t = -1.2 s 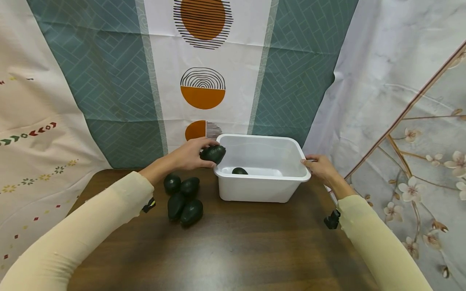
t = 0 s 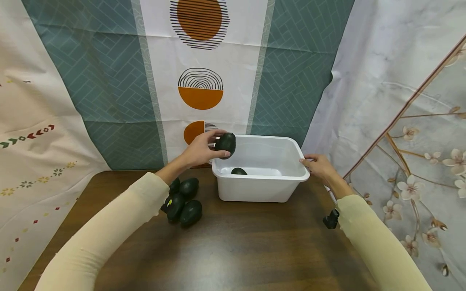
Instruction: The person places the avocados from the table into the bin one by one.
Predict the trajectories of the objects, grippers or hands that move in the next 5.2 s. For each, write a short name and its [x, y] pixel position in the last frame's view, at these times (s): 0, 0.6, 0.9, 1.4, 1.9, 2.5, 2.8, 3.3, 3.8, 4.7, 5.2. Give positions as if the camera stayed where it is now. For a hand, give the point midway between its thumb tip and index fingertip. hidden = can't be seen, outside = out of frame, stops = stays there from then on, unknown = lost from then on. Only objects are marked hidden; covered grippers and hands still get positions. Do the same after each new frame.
dark green avocado: [225, 145] [230, 140] [229, 142] [230, 143] [248, 171] stops
left hand: [226, 144] [227, 137] [226, 138] [227, 140] [226, 140] [223, 141] [221, 141] [217, 142] [212, 143] [200, 145] [193, 146]

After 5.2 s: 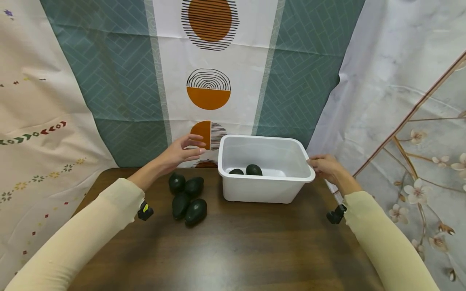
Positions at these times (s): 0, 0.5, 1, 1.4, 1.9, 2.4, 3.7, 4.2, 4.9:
left hand: [201, 145] [197, 144] [192, 145] [186, 144] [183, 148] [183, 153] [179, 167] [176, 173] [177, 176]

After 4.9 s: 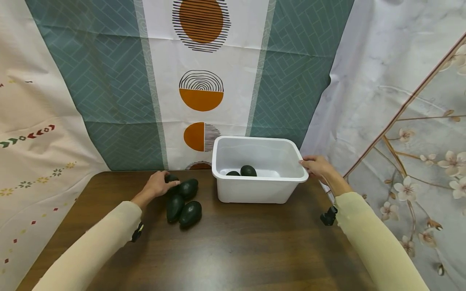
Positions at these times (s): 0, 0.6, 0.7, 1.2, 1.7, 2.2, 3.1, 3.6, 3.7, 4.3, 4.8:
dark green avocado: [171, 183] [173, 183] [173, 182] [172, 182] [171, 182] [171, 180] [183, 171] [186, 171] [188, 171] [194, 172] [196, 170]
left hand: [171, 178] [173, 181] [173, 181] [171, 181] [170, 182] [172, 181] [183, 172] [186, 172] [188, 172] [193, 172] [196, 171]

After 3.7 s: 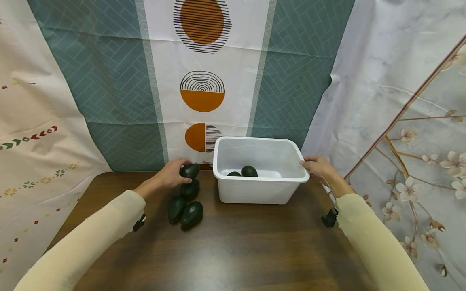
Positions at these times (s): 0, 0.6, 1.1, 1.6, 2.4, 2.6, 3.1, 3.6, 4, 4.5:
dark green avocado: [189, 171] [195, 172] [197, 170] [196, 167] [197, 163] [197, 162] [197, 160] [197, 155] [198, 153] [202, 150]
left hand: [189, 172] [194, 172] [197, 171] [196, 168] [197, 163] [198, 163] [198, 160] [197, 155] [198, 154] [203, 151]

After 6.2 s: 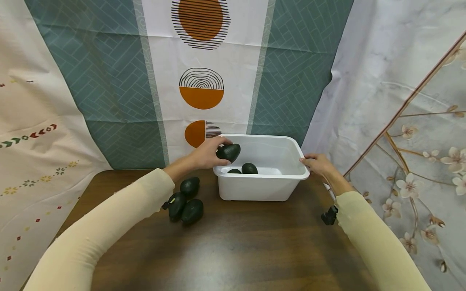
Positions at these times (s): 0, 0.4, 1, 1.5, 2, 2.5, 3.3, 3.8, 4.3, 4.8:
dark green avocado: [229, 152] [234, 152] [238, 142] [235, 135] [233, 137] [231, 138] [236, 172] stops
left hand: [229, 154] [234, 153] [235, 139] [231, 132] [229, 134] [228, 135] [225, 134] [222, 136] [214, 138] [208, 138]

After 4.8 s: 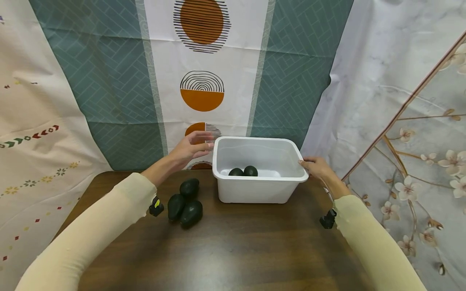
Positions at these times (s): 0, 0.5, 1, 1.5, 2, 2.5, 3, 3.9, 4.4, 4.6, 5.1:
left hand: [208, 139] [204, 140] [200, 140] [198, 142] [195, 146] [193, 153] [195, 160] [193, 173] [191, 179] [191, 181] [190, 184]

